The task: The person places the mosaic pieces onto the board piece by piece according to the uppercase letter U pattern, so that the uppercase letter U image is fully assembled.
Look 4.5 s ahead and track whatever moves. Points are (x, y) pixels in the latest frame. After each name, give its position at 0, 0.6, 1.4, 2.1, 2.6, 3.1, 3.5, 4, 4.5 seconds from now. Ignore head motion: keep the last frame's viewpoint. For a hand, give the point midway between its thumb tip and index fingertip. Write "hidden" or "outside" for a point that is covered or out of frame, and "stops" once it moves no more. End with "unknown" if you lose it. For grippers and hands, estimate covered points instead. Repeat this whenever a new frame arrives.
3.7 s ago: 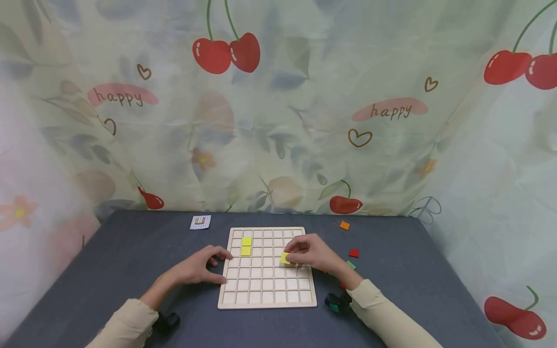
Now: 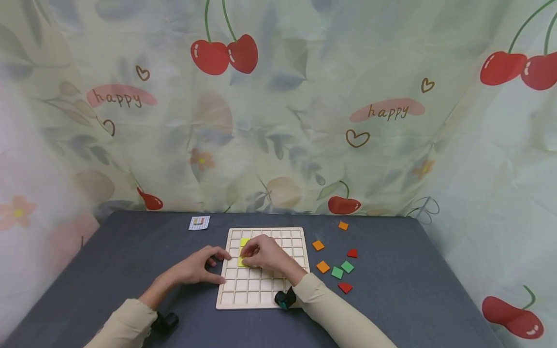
right hand: (244, 256) (251, 251) (285, 249) (309, 247) (321, 250) (337, 259) (344, 267) (344, 278) (341, 282)

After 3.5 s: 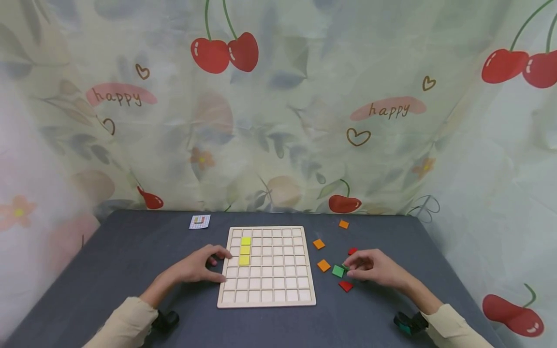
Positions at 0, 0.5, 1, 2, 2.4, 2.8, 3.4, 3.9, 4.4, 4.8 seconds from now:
red quarter-circle tile: (346, 286) (346, 286) (345, 285) (345, 286) (343, 285) (340, 283) (327, 280) (314, 272) (301, 269) (293, 269)
right hand: (345, 266) (345, 276) (342, 281) (343, 281) (341, 278) (336, 276) (324, 274) (312, 267) (300, 265) (293, 265)

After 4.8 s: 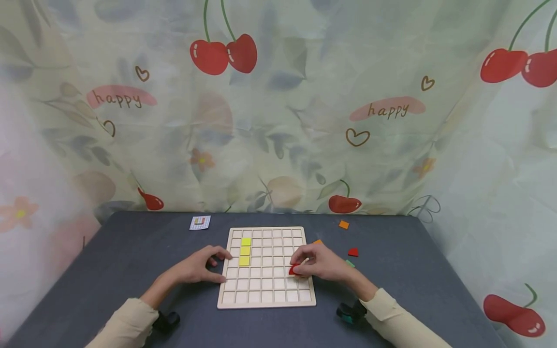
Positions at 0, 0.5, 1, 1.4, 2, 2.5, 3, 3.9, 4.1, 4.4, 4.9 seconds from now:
red quarter-circle tile: (293, 270) (285, 270) (271, 265) (261, 264) (246, 268) (246, 270) stops
right hand: (293, 265) (284, 264) (269, 259) (259, 257) (245, 260) (244, 263) (244, 264) (259, 254) (268, 254) (279, 254) (299, 256)

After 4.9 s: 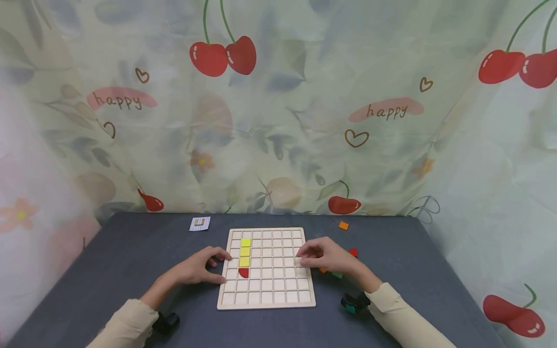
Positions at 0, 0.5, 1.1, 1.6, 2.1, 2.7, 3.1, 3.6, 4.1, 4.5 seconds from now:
green square tile: (338, 275) (338, 275) (338, 275) (337, 272) (338, 272) (339, 272) (335, 267) (323, 261) (307, 256) (293, 262)
right hand: (299, 256) (318, 259) (333, 264) (334, 269) (333, 270) (333, 270) (330, 264) (319, 258) (304, 255) (291, 256)

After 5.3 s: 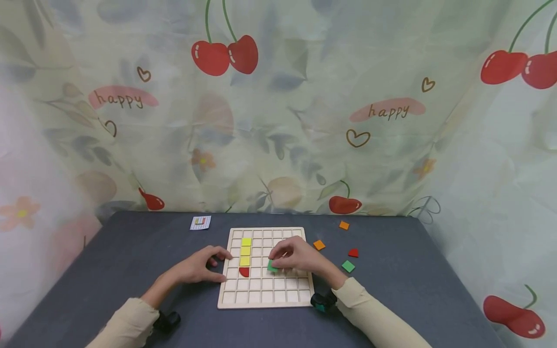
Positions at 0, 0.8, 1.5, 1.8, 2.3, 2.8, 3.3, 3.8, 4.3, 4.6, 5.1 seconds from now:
green square tile: (272, 266) (258, 268) (256, 272) stops
right hand: (271, 260) (257, 262) (254, 265) (253, 265) (254, 266) (257, 264) (274, 258) (297, 255) (315, 256) (325, 256) (345, 256)

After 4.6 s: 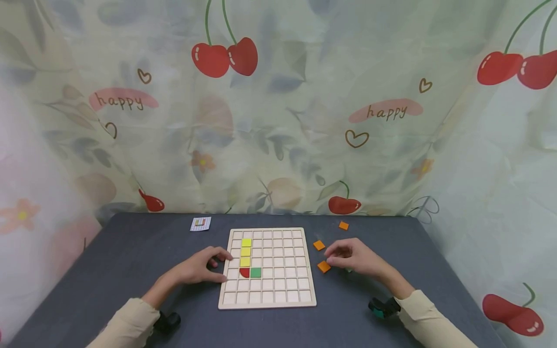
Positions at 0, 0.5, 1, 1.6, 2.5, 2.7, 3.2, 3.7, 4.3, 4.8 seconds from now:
green square tile: (349, 271) (349, 271) (347, 266) (347, 266) (347, 266) (347, 267) (340, 267) (327, 259) (310, 260) (294, 261)
right hand: (325, 255) (344, 256) (347, 259) (345, 262) (345, 263) (343, 263) (337, 261) (324, 253) (309, 255) (293, 254)

